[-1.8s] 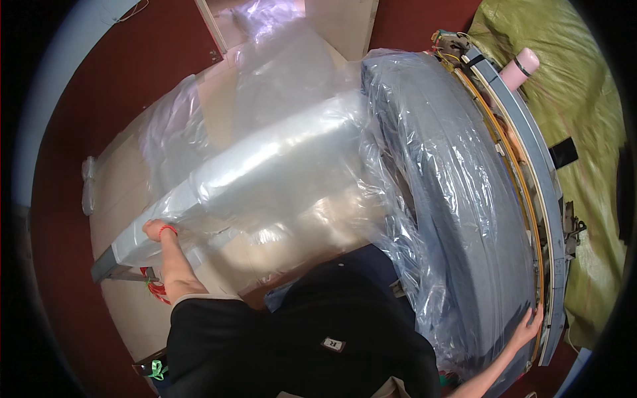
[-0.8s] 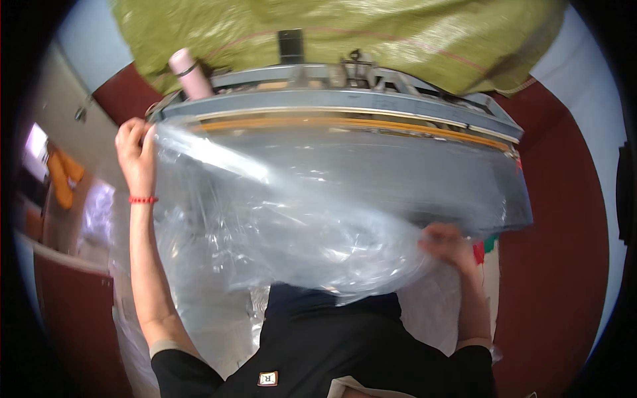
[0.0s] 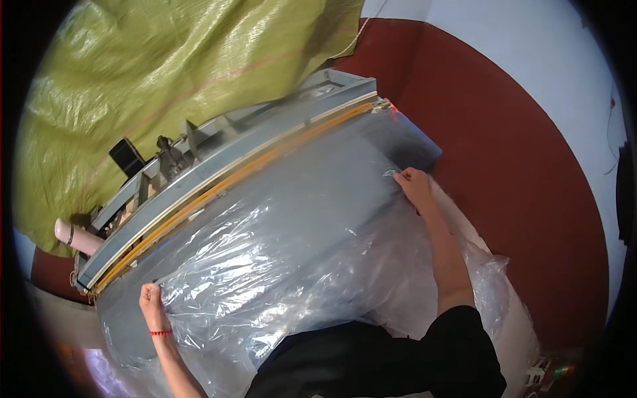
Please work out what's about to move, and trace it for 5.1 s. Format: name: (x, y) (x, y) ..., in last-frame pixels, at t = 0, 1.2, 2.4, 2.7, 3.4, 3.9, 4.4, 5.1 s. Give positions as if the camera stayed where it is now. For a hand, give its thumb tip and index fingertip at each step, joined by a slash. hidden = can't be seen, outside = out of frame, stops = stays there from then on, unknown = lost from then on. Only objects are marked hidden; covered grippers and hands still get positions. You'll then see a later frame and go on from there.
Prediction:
clear plastic sheet: (294, 254) (264, 259) (220, 317) (217, 319) (240, 268) (249, 245) (236, 262) (205, 323)
left hand: (155, 285)/(156, 291) (172, 327)/(168, 312) (147, 328)/(133, 317) (132, 314)/(130, 316) (100, 303)/(104, 302) (101, 289)/(103, 292) (101, 300)/(103, 300) (134, 313)/(135, 312)
right hand: (397, 175)/(402, 179) (348, 133)/(355, 132) (411, 125)/(419, 127) (431, 121)/(429, 124) (411, 107)/(410, 112) (371, 106)/(374, 109) (375, 102)/(373, 109) (219, 212)/(211, 187)

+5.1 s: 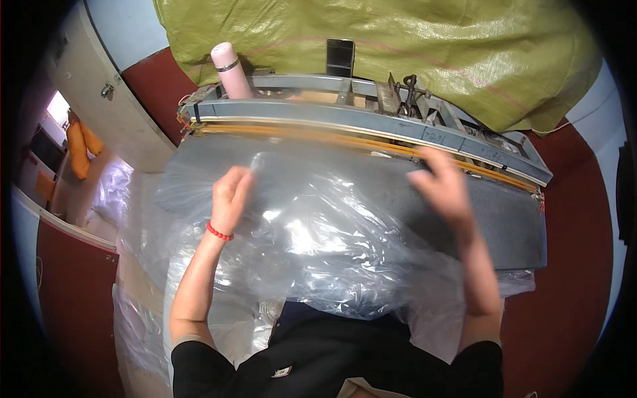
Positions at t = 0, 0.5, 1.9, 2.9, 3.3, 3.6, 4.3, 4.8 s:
clear plastic sheet: (318, 244) (321, 248) (320, 253) (385, 226) (394, 222) (386, 221) (306, 232) (355, 248)
left hand: (251, 177)/(253, 177) (281, 192)/(275, 190) (239, 212)/(235, 190) (216, 136)/(217, 139) (219, 126)/(218, 132) (214, 127)/(213, 133) (167, 171)/(163, 169) (268, 241)/(262, 217)
right hand: (426, 176)/(434, 152) (358, 190)/(360, 191) (552, 247)/(549, 248) (542, 209)/(540, 211) (531, 194)/(532, 197) (536, 197)/(537, 198) (294, 185)/(302, 179) (514, 218)/(515, 223)

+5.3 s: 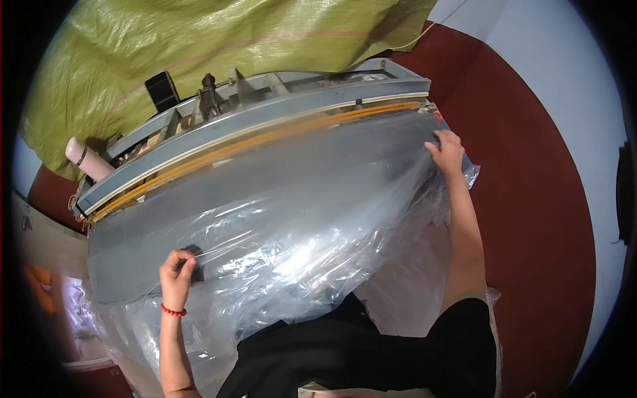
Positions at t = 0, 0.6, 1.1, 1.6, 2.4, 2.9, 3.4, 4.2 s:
clear plastic sheet: (314, 254) (306, 249) (253, 258) (243, 271) (249, 266) (256, 267) (264, 229) (260, 221)
left hand: (193, 261)/(191, 262) (300, 233)/(291, 225) (109, 286)/(103, 249) (142, 297)/(146, 289) (152, 264)/(142, 252) (150, 247)/(144, 244) (119, 218)/(123, 221) (112, 209)/(118, 208)
right hand: (429, 145)/(434, 137) (398, 145)/(402, 147) (402, 142)/(406, 143) (412, 139)/(417, 143) (417, 140)/(422, 144) (444, 137)/(448, 142) (427, 114)/(426, 116) (397, 110)/(400, 112)

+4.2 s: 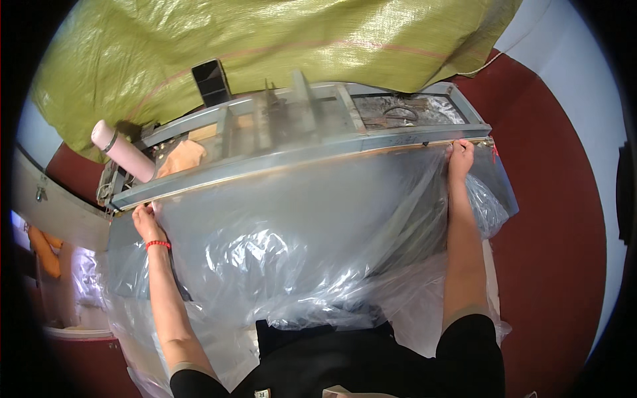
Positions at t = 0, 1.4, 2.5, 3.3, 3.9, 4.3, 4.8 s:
clear plastic sheet: (309, 244) (284, 318) (272, 292) (281, 303) (292, 291) (322, 272) (321, 237)
left hand: (140, 203)/(147, 201) (265, 268)/(255, 262) (155, 297)/(141, 280) (162, 292)/(159, 287) (172, 251)/(167, 250) (135, 230)/(137, 229) (139, 199)/(142, 205)
right hand: (458, 141)/(460, 144) (271, 236)/(264, 238) (497, 171)/(496, 174) (498, 171)/(498, 173) (531, 191)/(526, 187) (518, 165)/(515, 165) (470, 136)/(472, 141)

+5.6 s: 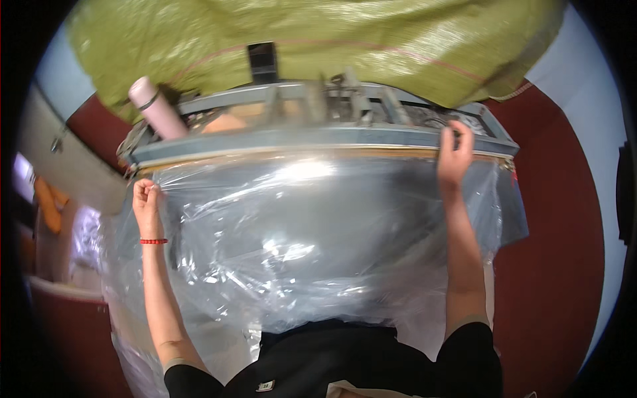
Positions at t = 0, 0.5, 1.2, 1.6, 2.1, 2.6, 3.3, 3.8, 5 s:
clear plastic sheet: (318, 239) (309, 259) (343, 257) (331, 266) (340, 258) (339, 258) (339, 249) (336, 236) (336, 291)
left hand: (153, 188)/(150, 186) (159, 261)/(155, 250) (230, 246)/(232, 237) (189, 206)/(188, 202) (220, 189)/(217, 193) (219, 187)/(205, 182) (185, 167)/(189, 173) (187, 159)/(189, 164) (283, 240)/(267, 244)
right hand: (446, 134)/(452, 127) (439, 193)/(443, 196) (493, 209)/(494, 215) (492, 209)/(495, 214) (492, 210)/(494, 215) (491, 210)/(494, 217) (491, 172)/(489, 172) (473, 155)/(474, 159) (401, 208)/(406, 181)

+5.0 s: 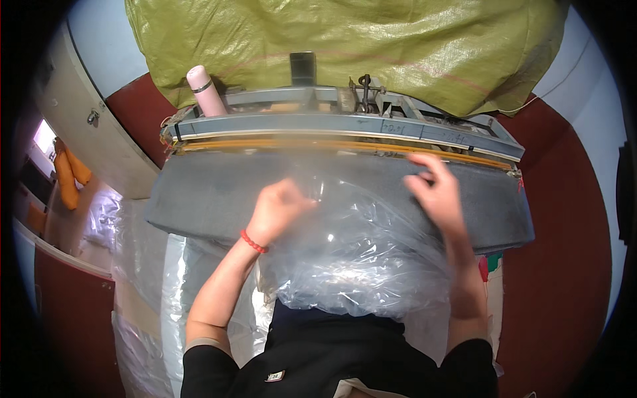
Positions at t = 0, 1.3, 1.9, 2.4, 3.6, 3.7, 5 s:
clear plastic sheet: (353, 254) (288, 228) (246, 242) (182, 269) (265, 241) (278, 246) (394, 236)
left hand: (312, 203)/(298, 205) (176, 183)/(165, 179) (173, 281)/(174, 280) (145, 261)/(144, 259) (151, 322)/(144, 311) (183, 336)/(179, 327) (408, 162)/(407, 166)
right hand: (412, 183)/(416, 162) (520, 202)/(523, 207) (519, 168)/(519, 168) (245, 228)/(230, 210) (412, 167)/(404, 158) (421, 190)/(412, 183) (416, 202)/(427, 183)

